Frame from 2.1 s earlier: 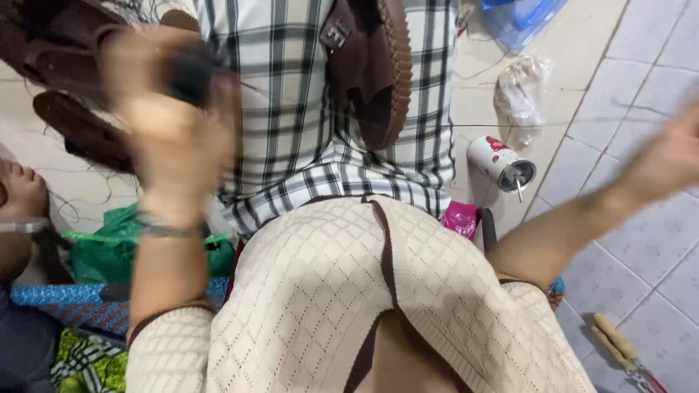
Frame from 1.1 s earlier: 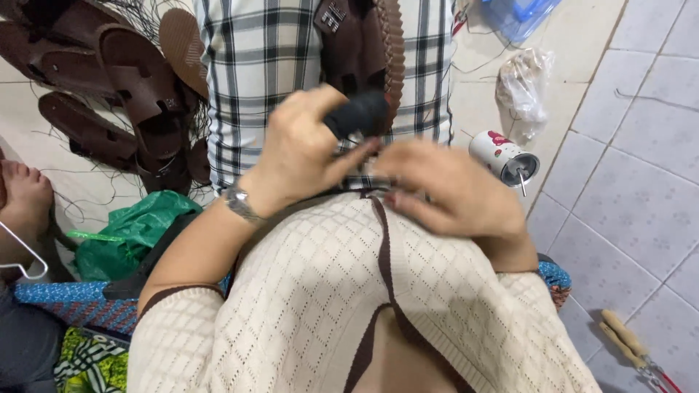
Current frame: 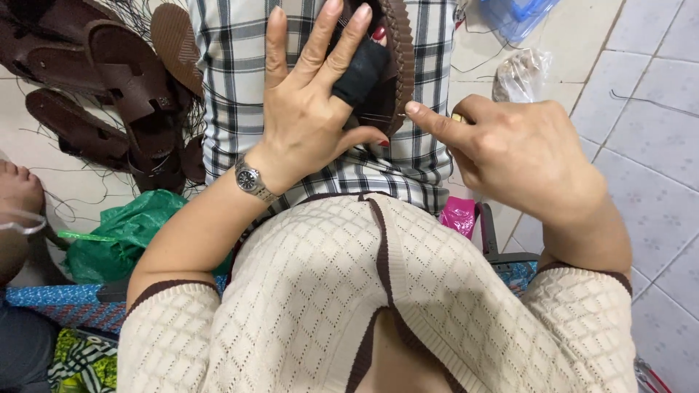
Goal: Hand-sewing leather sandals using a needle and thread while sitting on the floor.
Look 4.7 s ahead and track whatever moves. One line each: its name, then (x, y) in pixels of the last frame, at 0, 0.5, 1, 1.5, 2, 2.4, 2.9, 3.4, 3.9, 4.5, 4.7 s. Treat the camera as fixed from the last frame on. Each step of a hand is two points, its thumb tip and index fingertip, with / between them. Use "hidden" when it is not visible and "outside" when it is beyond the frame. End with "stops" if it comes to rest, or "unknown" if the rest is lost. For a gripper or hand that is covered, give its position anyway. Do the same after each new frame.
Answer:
brown leather sandal: (384, 71) (393, 58) (394, 56) (359, 74) (365, 62) (364, 57) (364, 62) (364, 61) (362, 59) (362, 59) (359, 67)
wooden-handled sewing awl: (454, 120) (451, 120) (427, 116) (403, 134) (412, 124) (488, 169) (451, 160) (447, 163) (479, 175) (499, 199) (513, 163)
dark sewing thread: (374, 118) (365, 120) (354, 123) (342, 127) (384, 124) (412, 144) (397, 152) (404, 149) (403, 161) (416, 170) (367, 130)
left hand: (392, 142)/(343, 109) (402, 133)/(360, 101) (402, 135)/(349, 99) (363, 186)/(367, 170) (363, 151)/(372, 130) (376, 138)/(371, 105) (379, 130)/(379, 109) (384, 129)/(382, 109) (386, 130)/(380, 108) (385, 132)/(380, 115) (340, 120)/(327, 108)
right hand: (457, 132)/(412, 108) (461, 146)/(416, 100) (431, 128)/(406, 107) (413, 150)/(409, 136) (444, 148)/(415, 127) (479, 184)/(466, 146) (409, 160)/(410, 161) (407, 159)/(410, 152) (430, 170)/(426, 173) (454, 197)/(448, 202) (471, 161)/(483, 111)

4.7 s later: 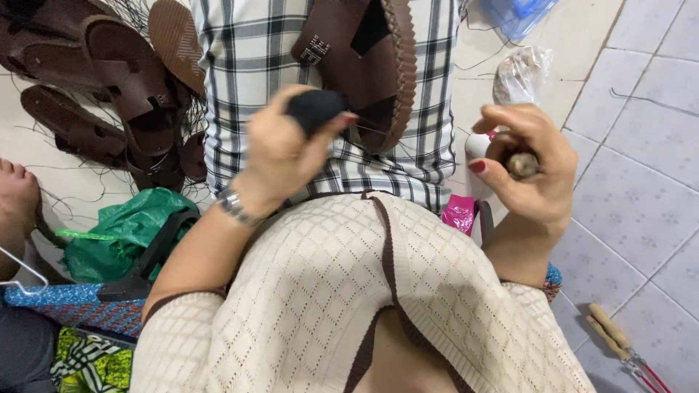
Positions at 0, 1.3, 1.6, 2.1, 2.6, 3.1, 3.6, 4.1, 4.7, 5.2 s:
brown leather sandal: (364, 66) (364, 66) (364, 66) (364, 66) (364, 66) (400, 77) (408, 64) (364, 82) (364, 82) (368, 77)
wooden-handled sewing awl: (520, 164) hidden (441, 150) (447, 140) (455, 138) (464, 136) (447, 121) (406, 132) (398, 137) (463, 172)
dark sewing thread: (374, 130) (354, 117) (404, 139) (393, 129) (355, 121) (381, 125) (380, 130) (379, 136) (377, 142) (407, 162)
left hand: (347, 121)/(333, 108) (172, 54)/(148, 44) (370, 151)/(339, 159) (379, 111)/(334, 120) (118, 42)/(87, 63) (395, 153)/(385, 69) (404, 135)/(355, 107) (378, 157)/(355, 115) (360, 160)/(366, 146) (378, 143)/(380, 125)
right hand: (477, 162)/(490, 112) (684, 130)/(687, 125) (401, 139)/(404, 137) (409, 134)/(408, 141) (458, 144)/(425, 121) (467, 148)/(420, 112) (453, 136)/(414, 112) (411, 147)/(406, 132) (416, 147)/(408, 135) (418, 181)/(422, 177)

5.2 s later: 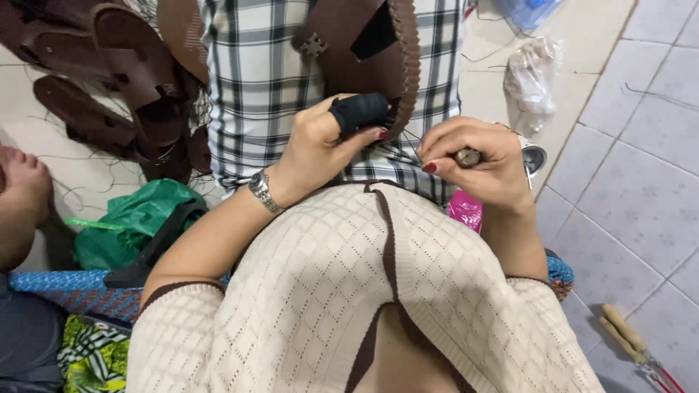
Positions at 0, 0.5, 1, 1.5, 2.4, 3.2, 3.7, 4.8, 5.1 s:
brown leather sandal: (366, 57) (363, 62) (358, 60) (358, 60) (358, 60) (397, 69) (389, 64) (357, 59) (357, 59)
wooden-handled sewing awl: (464, 157) (469, 146) (455, 143) (441, 139) hidden (445, 129) (427, 121) (412, 120) (404, 124)
dark sewing thread: (406, 147) (406, 143) (551, 111) (395, 139) (362, 115) hidden hidden (353, 111) (346, 109)
left hand: (377, 128)/(379, 108) (365, 127)/(366, 123) (95, 34)/(72, 58) (361, 136)/(335, 142) (193, 63)/(145, 64) (400, 134)/(351, 106) (399, 141)/(357, 93) (341, 184)/(360, 178) (360, 195)/(357, 206)
right hand: (417, 166)/(422, 163) (445, 154)/(433, 149) outside/(671, 120) (402, 131)/(403, 134) (441, 174)/(416, 151) (441, 135)/(407, 106) (419, 137)/(407, 116) (425, 132)/(415, 119) (391, 141)/(378, 139)

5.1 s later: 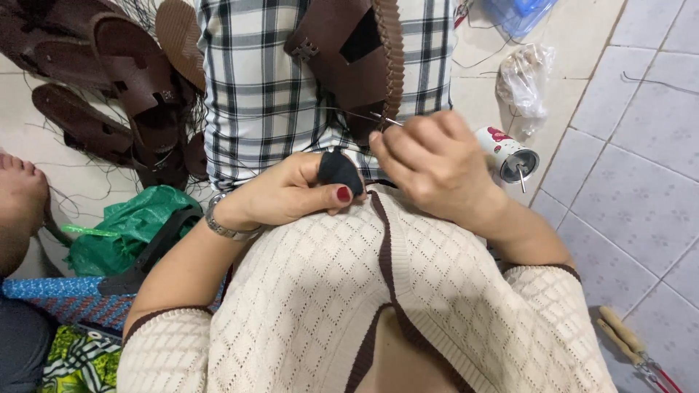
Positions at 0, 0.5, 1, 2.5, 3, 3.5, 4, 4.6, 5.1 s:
brown leather sandal: (352, 63) (352, 63) (352, 63) (336, 55) (338, 75) (332, 73) stops
wooden-handled sewing awl: (400, 124) (424, 133) (403, 123) (471, 132) (383, 138) (384, 135) (371, 134) stops
dark sewing thread: (344, 110) (350, 113) (367, 119) hidden hidden (268, 118) (268, 118) (319, 128) (318, 119)
left hand: (358, 193)/(354, 204) (364, 167)/(369, 147) (360, 127)/(362, 112) (371, 132)/(335, 146) (356, 158)/(319, 170) (355, 155)/(319, 167) (354, 157)/(320, 163) (306, 154)/(308, 151) (311, 132)/(314, 113)
right hand: (388, 142)/(375, 140) (390, 180)/(378, 174) (420, 129)/(410, 123) (469, 137)/(470, 97) (384, 152)/(359, 130) (381, 148)/(353, 127) (366, 144)/(340, 125) (358, 139)/(346, 120) (369, 139)/(362, 126)

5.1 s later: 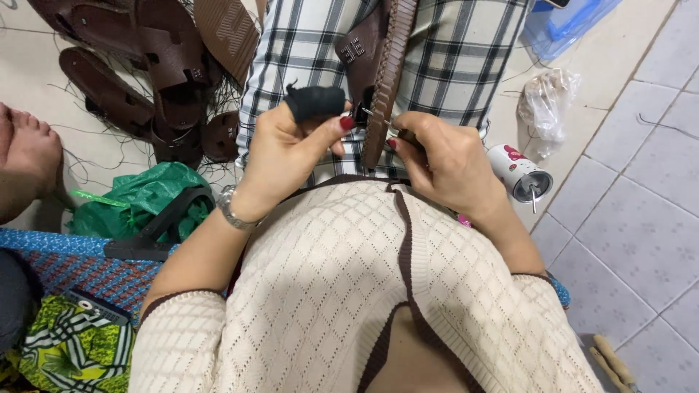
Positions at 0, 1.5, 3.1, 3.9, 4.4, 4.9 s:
brown leather sandal: (376, 68) (384, 60) (381, 49) (382, 54) (367, 68) (367, 65)
wooden-handled sewing awl: (406, 134) (472, 164) (665, 198) (550, 171) (418, 140) (388, 127)
dark sewing thread: (354, 114) (419, 157) (519, 158) hidden hidden hidden
left hand: (348, 125)/(354, 107) (403, 142)/(392, 123) (404, 133)/(396, 112) (408, 157)/(373, 93) (381, 154)/(342, 153) (380, 164)/(351, 147)
right hand: (401, 139)/(398, 125) (441, 177)/(444, 167) (690, 173)/(683, 163) (433, 148)/(425, 121) (409, 151)/(384, 128) (385, 141)/(379, 120)

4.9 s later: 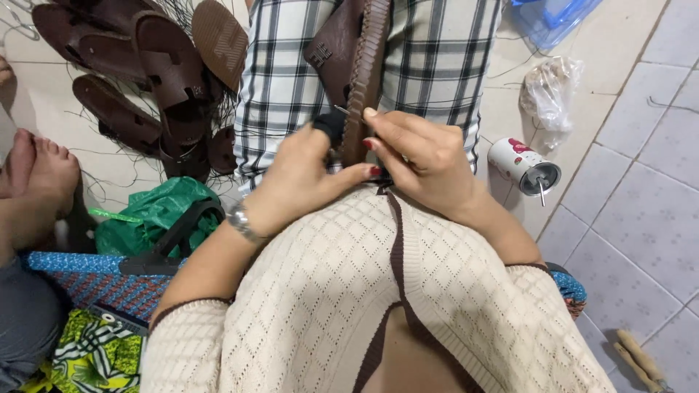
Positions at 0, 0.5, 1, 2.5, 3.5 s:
brown leather sandal: (352, 66) (354, 67) (354, 67) (355, 66) (367, 59)
wooden-handled sewing awl: (374, 124) (394, 134) (391, 134) (472, 151) (473, 161)
dark sewing thread: hidden (348, 124) (347, 115) (415, 142) (416, 146)
left hand: (371, 162)/(343, 148) (332, 139)/(342, 115) (341, 124)/(334, 107) (362, 136)/(325, 89) (368, 133)/(345, 73)
right hand: (372, 139)/(363, 119) (382, 139)/(379, 123) (381, 137)/(376, 121) (463, 143)/(459, 137) (457, 157)/(454, 156)

